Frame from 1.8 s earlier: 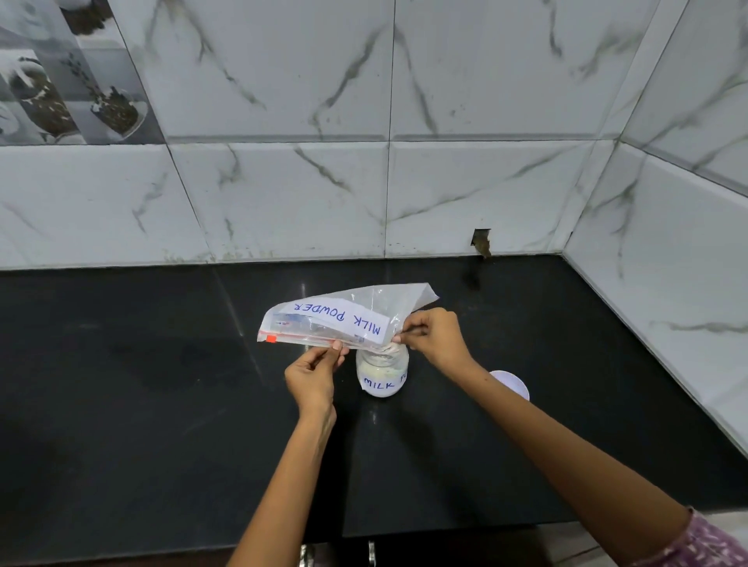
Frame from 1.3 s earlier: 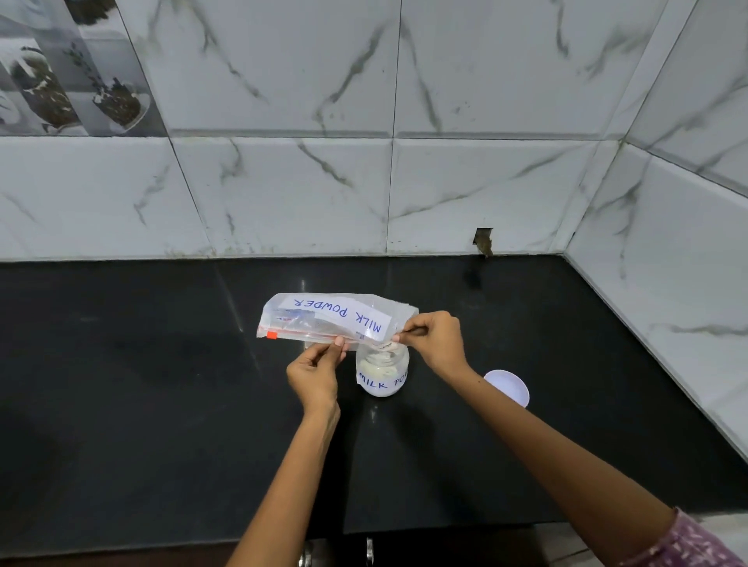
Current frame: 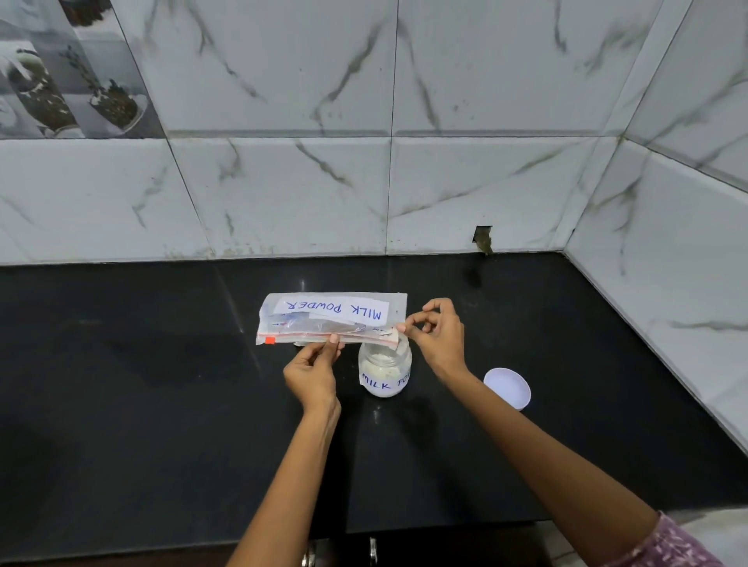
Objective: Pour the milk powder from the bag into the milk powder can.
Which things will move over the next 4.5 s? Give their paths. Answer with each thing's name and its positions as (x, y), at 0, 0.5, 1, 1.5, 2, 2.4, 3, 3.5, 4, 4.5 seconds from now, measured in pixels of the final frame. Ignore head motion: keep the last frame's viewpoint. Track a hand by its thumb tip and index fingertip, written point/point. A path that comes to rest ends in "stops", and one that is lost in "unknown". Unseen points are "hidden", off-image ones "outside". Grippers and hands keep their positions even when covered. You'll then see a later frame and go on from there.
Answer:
clear zip bag labelled milk powder: (332, 318) (333, 315) (333, 313) (332, 317) (329, 320) (331, 322) (345, 319) (345, 317) (340, 312) (353, 295)
left hand: (337, 337)/(335, 335) (337, 335)/(334, 333) (340, 333)/(337, 332) (339, 339)/(337, 337) (338, 341)/(336, 339) (336, 344)/(335, 341) (341, 340)/(340, 337) (337, 336)/(335, 333) (340, 330)/(337, 327) (327, 283)/(320, 284)
right hand: (397, 327)/(420, 316) (399, 322)/(422, 310) (388, 338)/(409, 320) (396, 342)/(416, 330) (393, 320)/(414, 307) (392, 326)/(416, 320) (402, 323)/(427, 320) (403, 325)/(431, 326) (398, 320)/(401, 312) (387, 272)/(388, 260)

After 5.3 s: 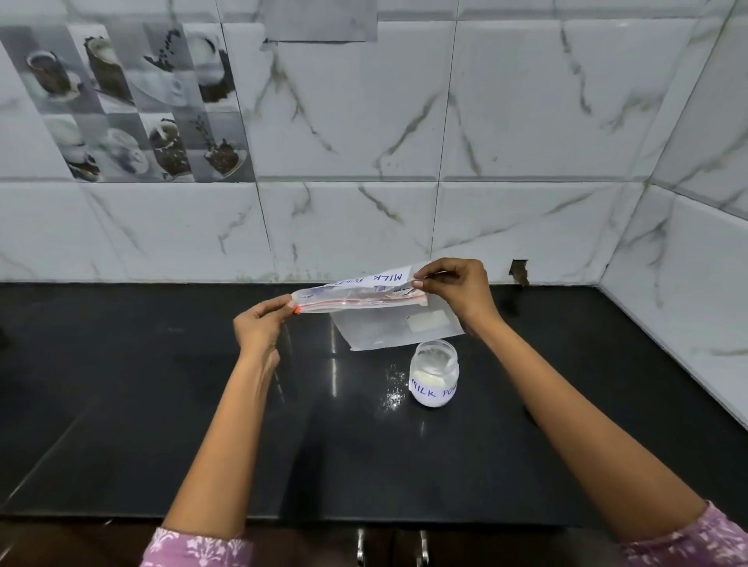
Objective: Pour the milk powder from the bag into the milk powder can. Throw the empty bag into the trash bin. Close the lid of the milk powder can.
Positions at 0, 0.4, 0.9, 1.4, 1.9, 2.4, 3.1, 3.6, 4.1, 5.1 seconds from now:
clear zip bag labelled milk powder: (376, 307) (365, 327) (331, 472) outside outside outside stops
round white jar lid: (548, 405) (548, 405) (548, 405) (548, 405) (548, 405) (548, 405) (548, 405) (548, 405) (548, 405) (469, 341)
left hand: (295, 305)/(288, 299) (280, 341)/(270, 318) (170, 542)/(164, 538) outside outside outside outside (351, 523)/(355, 513) (433, 413)/(421, 403) (458, 377)/(425, 347)
right hand: (416, 286)/(419, 278) (435, 322)/(439, 309) (416, 491)/(414, 480) outside outside outside outside (378, 530)/(377, 501) (487, 405)/(481, 395) (473, 351)/(474, 337)

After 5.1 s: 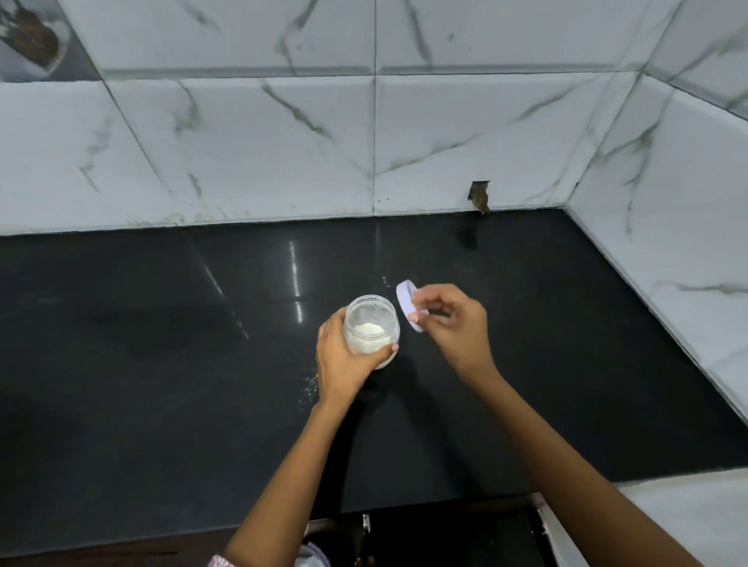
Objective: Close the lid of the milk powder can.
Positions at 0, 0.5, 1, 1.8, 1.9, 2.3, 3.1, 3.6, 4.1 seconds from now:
labelled glass milk powder jar: (372, 332) (352, 345) (344, 355) (330, 358) stops
round white jar lid: (410, 305) (350, 309) (336, 331) (323, 332) stops
left hand: (398, 348)/(359, 311) (370, 360)/(335, 322) (359, 369)/(332, 323) (348, 368)/(316, 327) (345, 358)/(316, 324) stops
right hand: (415, 317)/(416, 301) (376, 306)/(375, 290) (322, 346)/(327, 313) (308, 352)/(325, 318) (318, 352)/(326, 321) (335, 352)/(321, 326) (314, 347)/(319, 318) (330, 359)/(311, 322) (323, 349)/(320, 315)

